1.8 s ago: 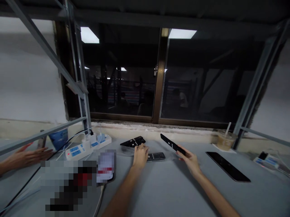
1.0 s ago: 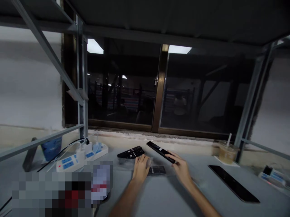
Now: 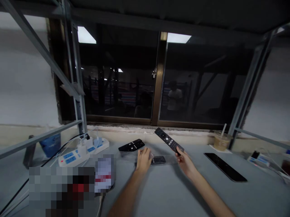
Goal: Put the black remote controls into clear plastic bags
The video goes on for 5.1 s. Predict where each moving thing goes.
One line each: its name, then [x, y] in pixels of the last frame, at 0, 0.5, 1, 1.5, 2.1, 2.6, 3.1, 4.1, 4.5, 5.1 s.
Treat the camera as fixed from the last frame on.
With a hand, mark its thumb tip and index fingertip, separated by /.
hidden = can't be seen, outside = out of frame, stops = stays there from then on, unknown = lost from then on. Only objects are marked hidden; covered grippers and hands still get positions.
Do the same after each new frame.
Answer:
black remote control: [170, 142] [169, 145] [169, 145] [168, 146] [168, 147] [170, 148] [170, 144] [169, 143] [174, 147] [172, 155]
left hand: [150, 155]/[152, 154] [150, 157]/[152, 155] [149, 156]/[151, 156] [150, 156]/[151, 154] [147, 154]/[149, 155] [152, 156]/[154, 156] [148, 155]/[155, 154] [153, 156]/[154, 157] [151, 155]/[153, 156] [157, 162]/[157, 157]
right hand: [176, 147]/[175, 147] [177, 148]/[175, 147] [175, 150]/[173, 146] [174, 150]/[173, 145] [173, 151]/[173, 145] [181, 149]/[176, 148] [176, 149]/[174, 143] [182, 156]/[173, 152] [185, 147]/[184, 144] [182, 149]/[181, 148]

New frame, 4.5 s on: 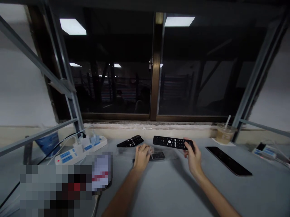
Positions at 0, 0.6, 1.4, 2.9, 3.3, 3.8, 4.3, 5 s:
black remote control: [173, 143] [171, 150] [170, 153] [158, 159] [163, 154] [160, 153] [155, 157] [148, 164]
clear plastic bag: [132, 153] [134, 154] [133, 159] [141, 161] [147, 157] [147, 156] [150, 158] [151, 163]
left hand: [149, 151]/[151, 152] [155, 158]/[155, 153] [162, 162]/[154, 156] [163, 165]/[161, 152] [160, 160]/[157, 151] [158, 158]/[157, 149] [160, 161]/[163, 150] [165, 164]/[166, 152]
right hand: [185, 143]/[183, 139] [181, 144]/[180, 144] [177, 146]/[178, 146] [163, 155]/[162, 154] [176, 144]/[171, 145] [174, 144]/[167, 149] [171, 154]/[167, 147] [168, 154]/[165, 151]

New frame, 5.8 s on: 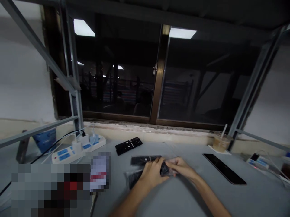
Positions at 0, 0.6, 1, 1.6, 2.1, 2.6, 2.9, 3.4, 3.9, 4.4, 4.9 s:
black remote control: [148, 175] [150, 173] [149, 171] [151, 169] stops
clear plastic bag: [149, 175] [156, 172] [154, 170] stops
black remote control: [130, 147] [130, 147] [130, 147] [130, 147] [131, 147] [134, 147] [136, 147] [158, 146] [173, 146] [172, 146] [169, 143]
clear plastic bag: [179, 154] [179, 154] [179, 154] [179, 154] [176, 146] [150, 166] [147, 168] [158, 161] [157, 162] [155, 165] [150, 162]
left hand: [170, 178]/[166, 163] [168, 183]/[166, 167] [166, 176]/[164, 165] [134, 150]/[133, 144] [128, 154]/[131, 147] [129, 152]/[131, 149] [130, 147]/[131, 147] [148, 151]/[150, 146] [168, 173]/[167, 157] [165, 176]/[168, 169] [153, 161]/[160, 160]
right hand: [166, 163]/[170, 172] [176, 154]/[174, 156] [184, 157]/[183, 151] [183, 158]/[183, 156] [184, 152]/[183, 148] [163, 164]/[159, 164] [162, 167]/[158, 165] [176, 147]/[165, 149] [181, 149]/[179, 146] [177, 151]/[178, 146] [180, 160]/[170, 153]

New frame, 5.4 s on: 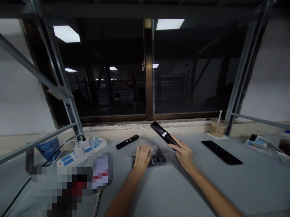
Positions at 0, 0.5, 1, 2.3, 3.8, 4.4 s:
black remote control: [165, 136] [165, 135] [166, 135] [170, 147] [159, 158] [163, 146]
clear plastic bag: [147, 153] [145, 152] [145, 154] [136, 149] [137, 155] [149, 150]
left hand: [150, 152]/[152, 152] [149, 151]/[153, 149] [155, 152]/[155, 149] [151, 153]/[154, 146] [159, 159]/[160, 155] [155, 153]/[151, 146]
right hand: [179, 149]/[166, 146] [176, 145]/[167, 146] [178, 146]/[169, 143] [182, 140]/[180, 139] [162, 157]/[158, 153] [175, 139]/[175, 150]

